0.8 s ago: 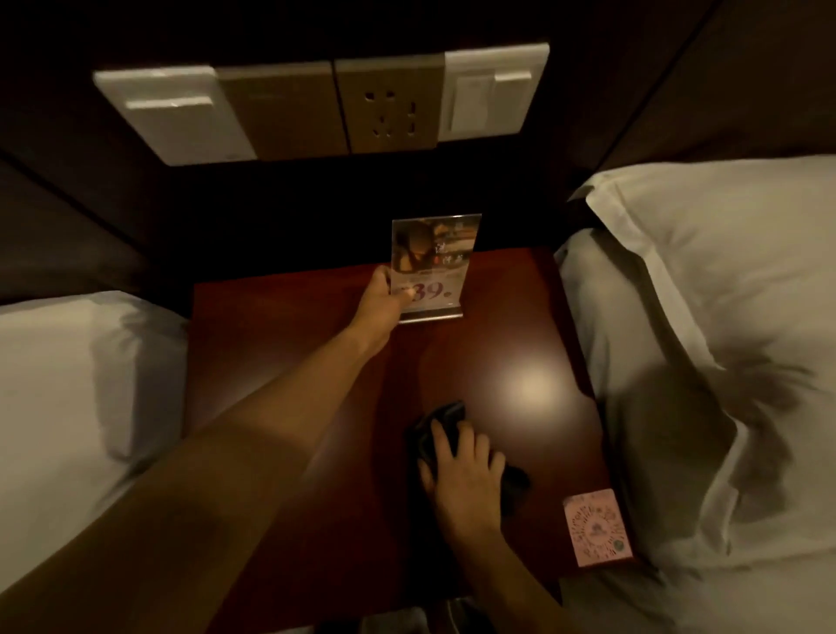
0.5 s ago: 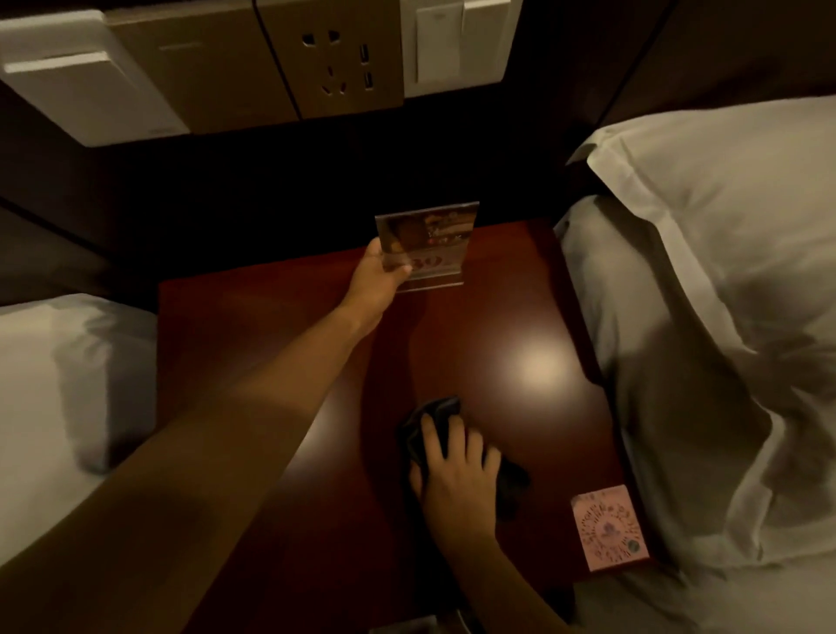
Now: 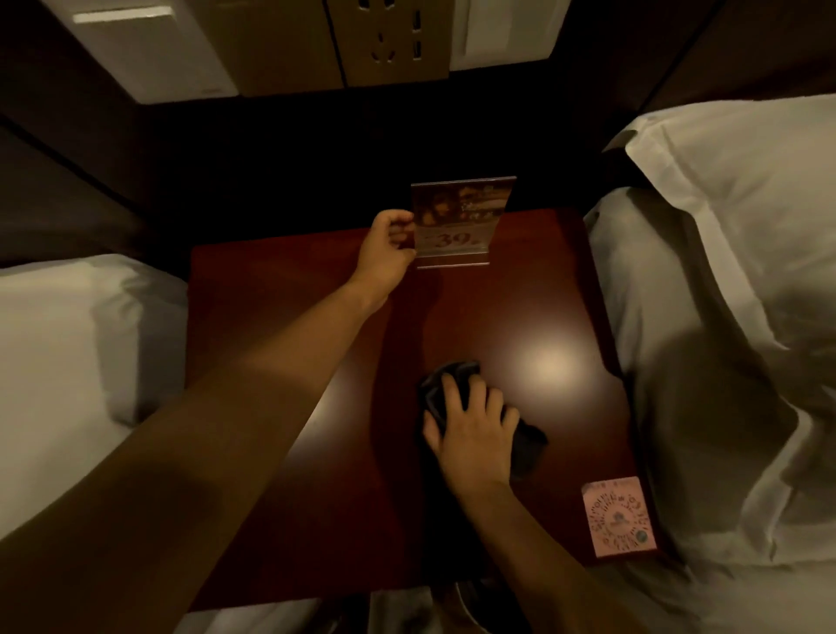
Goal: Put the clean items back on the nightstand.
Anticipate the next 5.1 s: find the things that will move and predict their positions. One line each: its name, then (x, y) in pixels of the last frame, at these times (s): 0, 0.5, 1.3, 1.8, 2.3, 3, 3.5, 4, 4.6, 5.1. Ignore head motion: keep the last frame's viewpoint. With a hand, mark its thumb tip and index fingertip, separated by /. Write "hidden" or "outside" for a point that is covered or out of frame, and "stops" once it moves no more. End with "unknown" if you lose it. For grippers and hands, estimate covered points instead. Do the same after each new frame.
white card with green leaf: hidden outside outside outside (204, 344) (323, 240) stops
left hand: (409, 252)/(408, 222) (143, 395)/(156, 385) outside outside (143, 378)/(119, 326) (278, 263)/(253, 221) (254, 273)/(216, 235) (70, 471)/(68, 442) outside outside
right hand: (432, 433)/(454, 394) (253, 398)/(267, 365) outside outside (277, 343)/(302, 307) (355, 274)/(387, 220) (354, 277)/(387, 235) (166, 425)/(184, 407) outside outside

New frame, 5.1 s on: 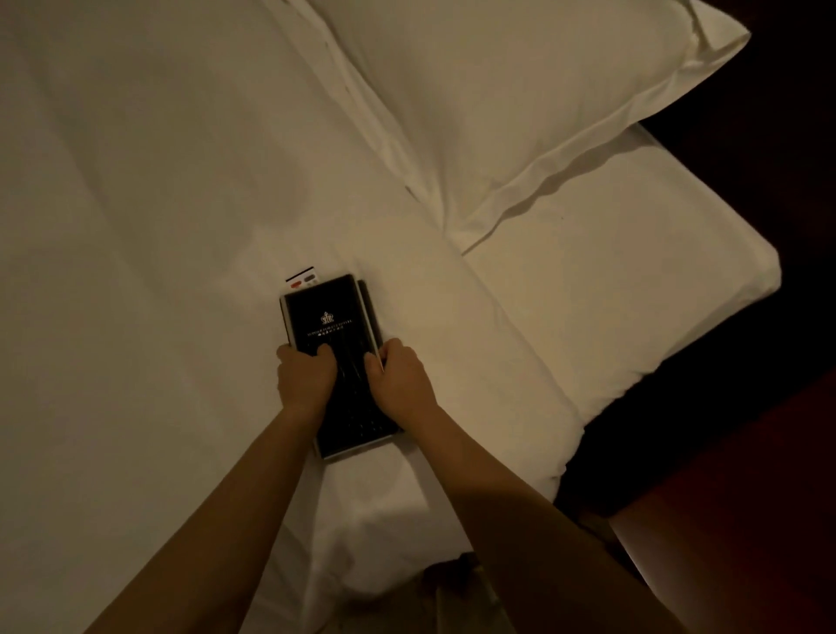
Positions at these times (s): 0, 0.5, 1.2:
black leather folder: (341, 365) (457, 344) (778, 487)
left hand: (323, 349)/(296, 348) (469, 325)/(424, 305) outside/(815, 436)
right hand: (369, 352)/(377, 362) (509, 361)/(512, 365) outside

